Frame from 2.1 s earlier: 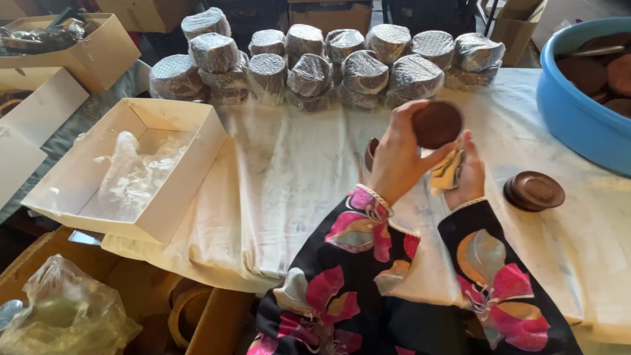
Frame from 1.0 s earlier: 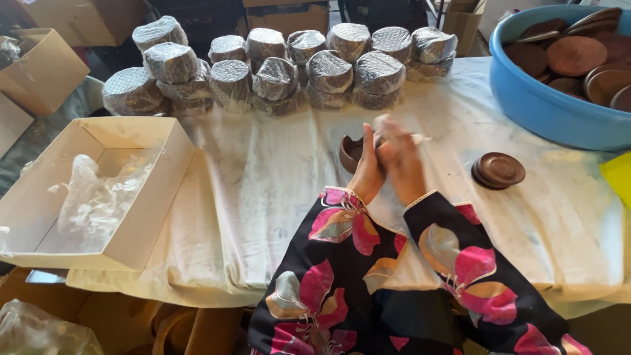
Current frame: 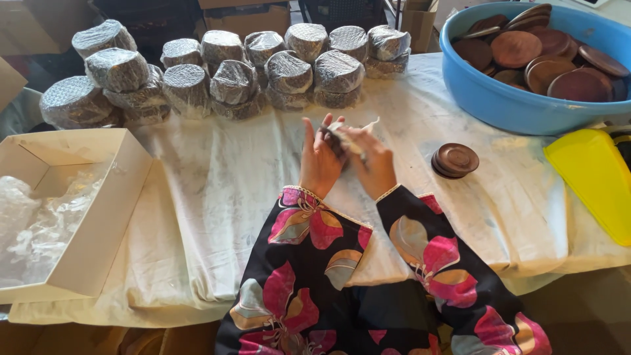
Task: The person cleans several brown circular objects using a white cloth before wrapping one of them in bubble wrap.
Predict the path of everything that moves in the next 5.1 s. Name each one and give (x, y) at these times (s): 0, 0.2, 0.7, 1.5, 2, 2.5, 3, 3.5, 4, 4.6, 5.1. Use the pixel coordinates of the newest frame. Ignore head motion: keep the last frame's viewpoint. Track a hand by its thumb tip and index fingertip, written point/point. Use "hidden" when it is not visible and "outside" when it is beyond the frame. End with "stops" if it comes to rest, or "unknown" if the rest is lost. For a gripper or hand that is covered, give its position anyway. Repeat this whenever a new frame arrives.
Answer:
white cleaning cloth: (353, 136) (374, 131) (372, 164) (367, 154) (366, 168) (369, 158) (373, 163) (367, 150) (370, 161) (363, 152) (367, 162)
round brown wooden coaster: (332, 141) (349, 144) (361, 137) (332, 132) (356, 140) (348, 134) (360, 134) (339, 130) (352, 138) (345, 133) (353, 131)
left hand: (305, 125)/(333, 117) (343, 134)/(352, 115) (375, 152)/(353, 113) (340, 127)/(346, 113) (359, 138)/(331, 112) (342, 128)/(349, 117) (357, 135)/(329, 105) (343, 127)/(344, 109) (355, 133)/(334, 104) (353, 134)/(349, 111) (347, 130)/(337, 110)
right hand: (346, 151)/(341, 127) (366, 129)/(366, 122) (380, 123)/(355, 123) (377, 129)/(374, 146) (358, 142)/(358, 129) (371, 130)/(365, 146) (370, 131)/(361, 130) (377, 125)/(368, 134) (367, 133)/(361, 126) (376, 126)/(362, 135) (364, 135)/(362, 131)

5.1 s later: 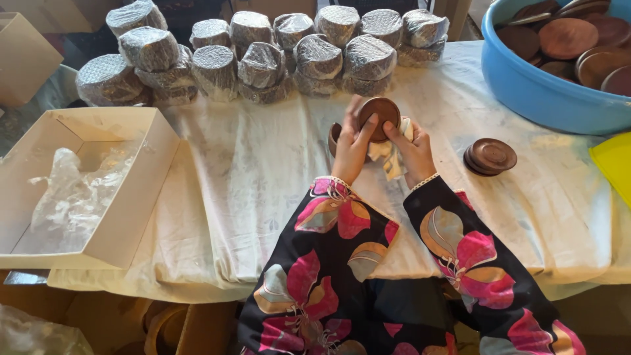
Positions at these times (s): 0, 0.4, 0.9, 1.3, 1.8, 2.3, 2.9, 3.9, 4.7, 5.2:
white cleaning cloth: (389, 153) (385, 140) (393, 153) (384, 142) (389, 148) (399, 141) (401, 140) (391, 136) (408, 146) (404, 149)
round brown wooden coaster: (378, 119) (361, 114) (378, 129) (360, 120) (375, 119) (368, 116) (361, 145) (361, 145) hidden hidden
round brown wooden coaster with ring groove: (493, 154) (493, 154) (493, 154) (493, 154) (493, 154) (493, 154) (493, 154) (495, 161) (390, 118) (383, 132)
left hand: (371, 118)/(362, 97) (367, 115)/(370, 103) (374, 121)/(363, 101) (353, 113)/(355, 106) (380, 135)/(383, 101) (385, 137)/(355, 91) (353, 112)/(335, 93) (494, 180)/(504, 156) (409, 139)/(372, 95) (380, 118)/(383, 104)
right hand: (389, 124)/(386, 120) (395, 117)/(388, 122) (386, 125)/(383, 119) (391, 117)/(385, 130) (392, 123)/(385, 119) (409, 115)/(401, 117) (413, 114)/(404, 117) (401, 119)/(394, 117) (429, 109)/(406, 107) (399, 123)/(395, 117)

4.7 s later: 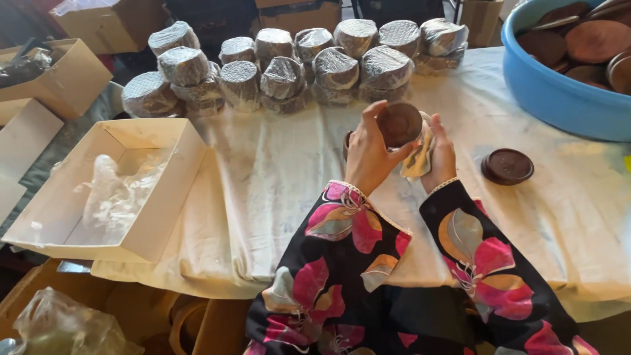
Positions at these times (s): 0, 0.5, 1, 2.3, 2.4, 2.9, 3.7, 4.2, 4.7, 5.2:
white cleaning cloth: (418, 153) (414, 155) (390, 128) (419, 152) (418, 149) (402, 149) (394, 160) (406, 171) (395, 165) (404, 168)
round brown wooden coaster with ring groove: (399, 125) (393, 138) (369, 145) (404, 129) (389, 136) (388, 146) (379, 126) (396, 136) (383, 131) (399, 131)
left hand: (417, 145)/(382, 103) (390, 125)/(394, 112) (347, 121)/(374, 114) (384, 128)/(393, 112) (394, 133)/(401, 120) (379, 127)/(380, 108) (377, 128)/(385, 124) (409, 156)/(386, 108) (385, 131)/(392, 136) (409, 149)/(381, 103)
right hand: (439, 117)/(416, 115) (409, 130)/(405, 124) (389, 141)/(390, 125) (421, 124)/(419, 124) (413, 130)/(410, 129) (427, 124)/(397, 128) (405, 129)/(390, 143) (404, 132)/(398, 126) (403, 129)/(388, 136) (403, 134)/(400, 125)

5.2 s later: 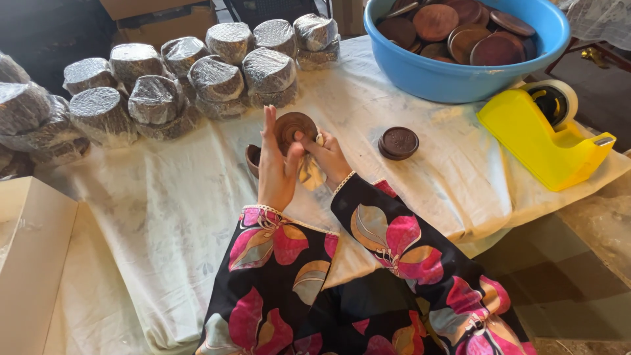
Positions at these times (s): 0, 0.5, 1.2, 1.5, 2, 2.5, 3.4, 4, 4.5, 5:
white cleaning cloth: (312, 169) (306, 158) (316, 159) (313, 156) (311, 162) (319, 129) (291, 172) (302, 162) (306, 167) (315, 158)
round brown wooden coaster with ring groove: (295, 134) (272, 133) (295, 133) (284, 140) (283, 136) (276, 142) (276, 142) (270, 137) (291, 133) (294, 126)
left hand: (308, 151)/(267, 110) (272, 132)/(281, 128) (289, 132)/(272, 107) (283, 133)/(288, 124) (301, 141)/(268, 109) (263, 128)/(277, 111) (259, 134)/(256, 111) (265, 127)/(265, 107) (291, 136)/(270, 107) (311, 165)/(278, 109)
right hand: (301, 136)/(297, 127) (307, 127)/(297, 141) (309, 129)/(302, 126) (301, 134)/(299, 142) (302, 133)/(295, 129) (303, 126)/(311, 126) (280, 145)/(275, 136) (295, 129)/(294, 140) (298, 137)/(292, 129) (303, 126)/(305, 145)

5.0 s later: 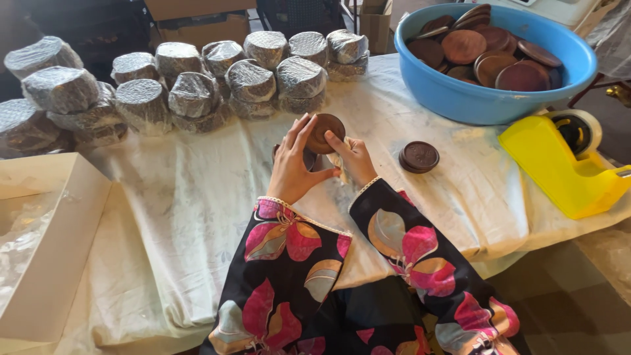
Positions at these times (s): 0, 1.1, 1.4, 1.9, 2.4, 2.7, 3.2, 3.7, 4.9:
white cleaning cloth: (339, 166) (356, 151) (370, 136) (447, 156) (411, 151) (391, 156) (300, 152) (262, 156) (344, 133)
round brown wooden coaster with ring groove: (323, 133) (306, 153) (305, 152) (307, 153) (300, 156) (306, 154) hidden hidden hidden
round dark brown wooden coaster: (421, 155) (421, 155) (421, 155) (427, 153) (398, 155) (389, 157) (277, 155) (272, 143) (301, 146)
left hand: (336, 171)/(312, 116) (298, 151)/(289, 132) (300, 151)/(293, 135) (307, 151)/(303, 136) (306, 147)/(303, 135) (309, 149)/(308, 138) (267, 129)/(290, 115) (280, 153)/(299, 146) (291, 132)/(302, 126)
right hand: (331, 134)/(330, 152) (351, 123)/(356, 137) (351, 144)/(365, 119) (427, 178)/(446, 145) (403, 172)/(413, 154) (381, 174)/(397, 151) (281, 168)/(290, 144) (257, 188)/(248, 154) (333, 121)/(340, 130)

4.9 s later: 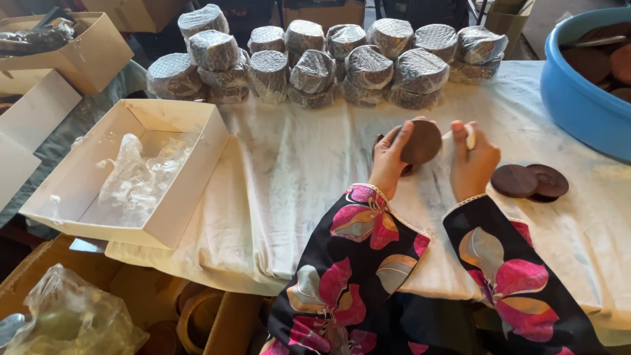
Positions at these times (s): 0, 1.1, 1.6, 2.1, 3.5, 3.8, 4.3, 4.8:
white cleaning cloth: (463, 138) (443, 150) (459, 135) (427, 133) (428, 166) (428, 165) (430, 153) (422, 173)
left hand: (406, 126)/(416, 123) (407, 125)/(397, 100) (410, 135)/(406, 122) (419, 143)/(401, 112) (411, 140)/(399, 109) (427, 152)/(407, 113) (420, 140)/(415, 116) (410, 143)/(401, 123)
right hand: (456, 123)/(460, 134) (436, 130)/(431, 122) (457, 120)/(457, 122) (419, 140)/(435, 110) (424, 135)/(419, 135) (437, 131)/(426, 145) (438, 130)/(421, 129) (422, 139)/(416, 139)

